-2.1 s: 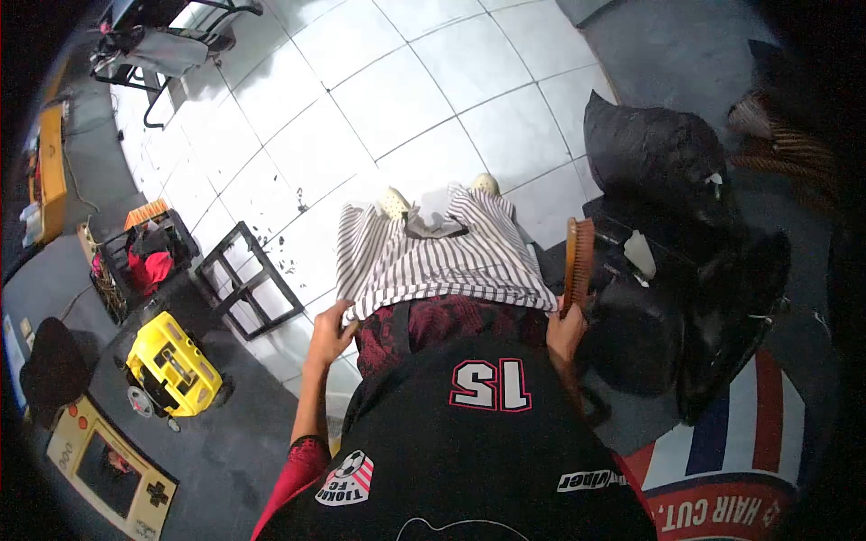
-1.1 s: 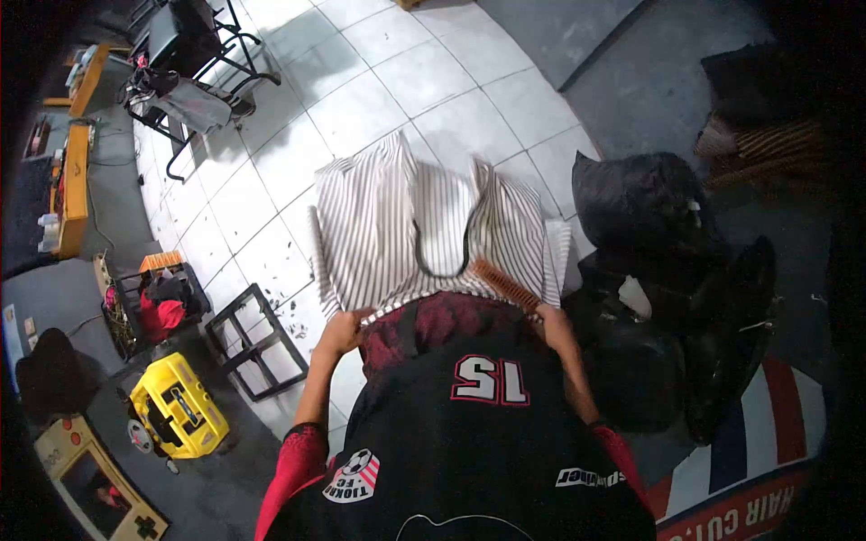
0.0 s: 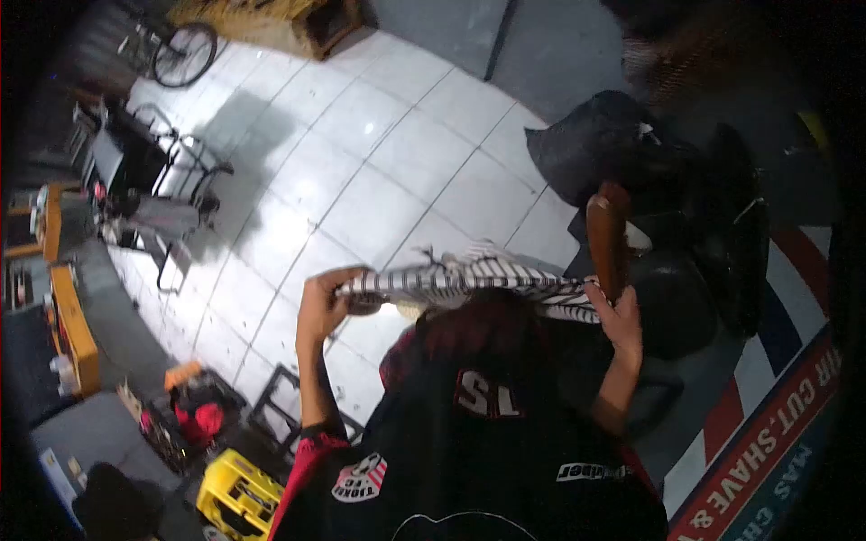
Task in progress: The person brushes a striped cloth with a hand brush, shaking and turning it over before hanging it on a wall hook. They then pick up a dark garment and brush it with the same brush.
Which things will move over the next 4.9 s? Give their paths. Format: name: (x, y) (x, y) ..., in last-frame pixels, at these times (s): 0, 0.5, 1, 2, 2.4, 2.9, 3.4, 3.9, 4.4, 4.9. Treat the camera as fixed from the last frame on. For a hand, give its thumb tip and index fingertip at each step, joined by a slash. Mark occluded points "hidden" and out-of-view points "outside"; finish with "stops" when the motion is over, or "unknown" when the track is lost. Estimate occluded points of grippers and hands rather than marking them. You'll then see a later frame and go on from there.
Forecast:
black-and-white striped cloth: (467, 280) (565, 197) (575, 169) (733, 53) hidden hidden hidden hidden hidden hidden
wooden hand brush: (609, 246) (678, 181) (586, 181) (749, 60) hidden hidden hidden hidden hidden hidden
left hand: (342, 296)/(362, 269) (460, 157)/(472, 146) (576, 135)/(579, 134) (728, 28)/(737, 35) unknown
right hand: (588, 286)/(589, 281) (648, 208)/(643, 199) (612, 215)/(595, 210) (765, 86)/(767, 92) unknown

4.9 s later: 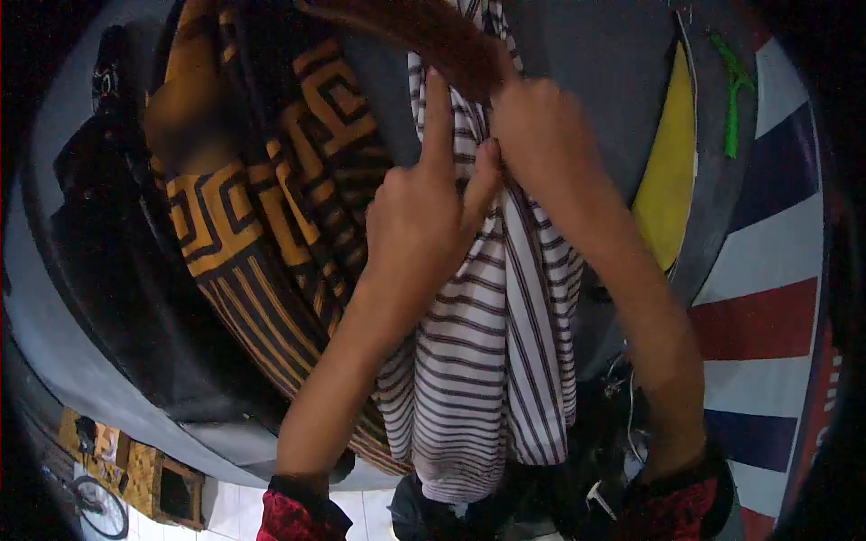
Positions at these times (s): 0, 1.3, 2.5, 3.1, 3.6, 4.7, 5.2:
black-and-white striped cloth: (484, 298) (498, 267) (500, 366) (500, 366) (500, 366) hidden hidden
wooden hand brush: (426, 38) (475, 336) (479, 485) (393, 532) outside hidden hidden
left hand: (492, 160)/(427, 85) (486, 375)/(464, 343) (459, 510)/(450, 484) outside outside unknown
right hand: (506, 110)/(513, 94) (503, 357)/(517, 323) (483, 513)/(489, 504) outside outside unknown

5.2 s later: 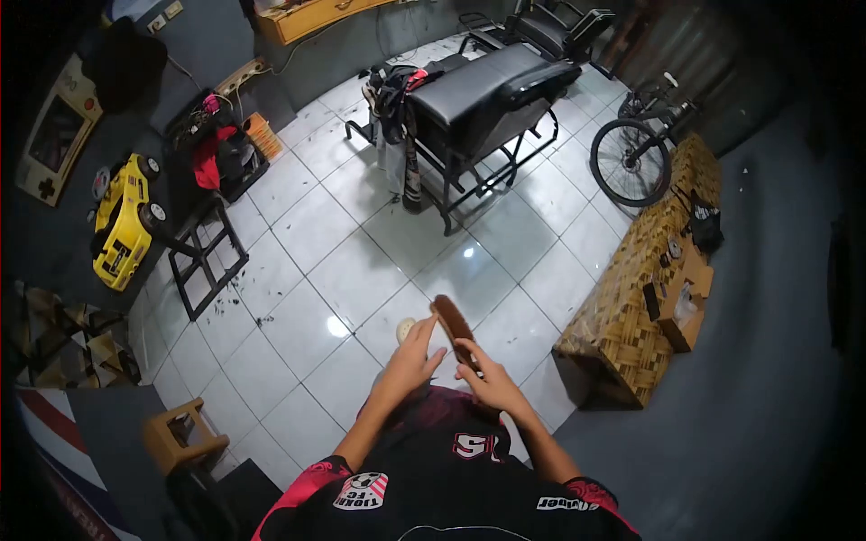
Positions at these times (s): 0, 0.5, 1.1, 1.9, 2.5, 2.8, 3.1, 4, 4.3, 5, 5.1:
wooden hand brush: (456, 333) (442, 166) (452, 64) (431, 60) (434, 83) (410, 110) (362, 142) (241, 281) (245, 354) (277, 520) (278, 529)
dark garment with red and gray patches: (394, 124) (394, 124) (394, 124) (424, 140) (416, 147) (382, 181) (350, 223) (302, 304) (314, 335) (277, 405) (272, 403)
left hand: (443, 351)/(433, 318) (411, 192)/(401, 173) (432, 81)/(421, 70) (402, 75)/(400, 66) (381, 94)/(394, 88) (350, 115)/(360, 121) (341, 128)/(348, 138) (214, 267)/(229, 258) (208, 328)/(219, 330) (198, 460)/(198, 455) (194, 456)/(191, 454)
right hand: (463, 369)/(462, 344) (451, 191)/(449, 173) (461, 76)/(467, 73) (414, 65)/(414, 70) (404, 89)/(408, 94) (370, 131)/(384, 123) (331, 174)/(347, 161) (193, 304)/(227, 293) (203, 355)/(221, 356) (245, 501)/(254, 503) (247, 508)/(262, 512)

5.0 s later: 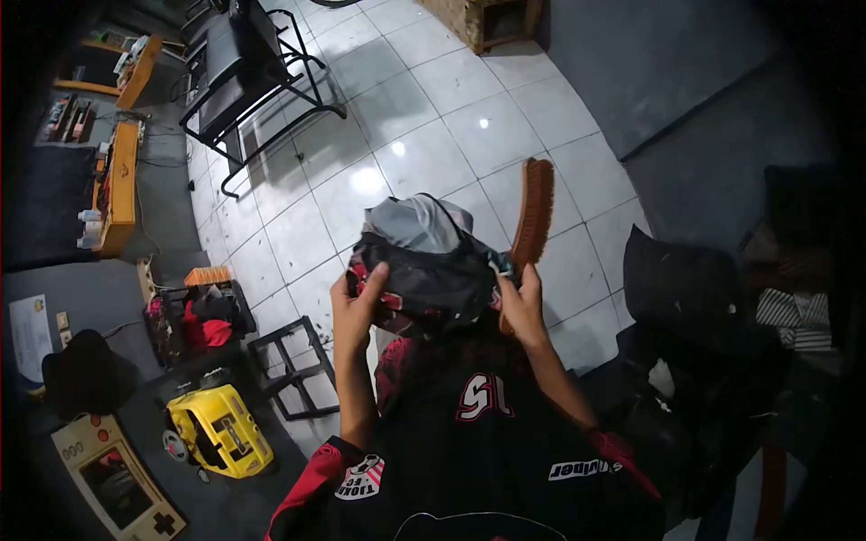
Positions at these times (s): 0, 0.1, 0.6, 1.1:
wooden hand brush: (532, 223) (549, 227) (442, 250) (613, 239)
dark garment with red and gray patches: (424, 266) (426, 280) (400, 311) (343, 325)
left hand: (382, 266)/(381, 275) (376, 275)/(376, 287) (394, 313)/(381, 289) (287, 313)/(285, 276)
right hand: (498, 272)/(504, 262) (510, 272)/(523, 255) (444, 319)/(457, 287) (528, 296)/(542, 278)

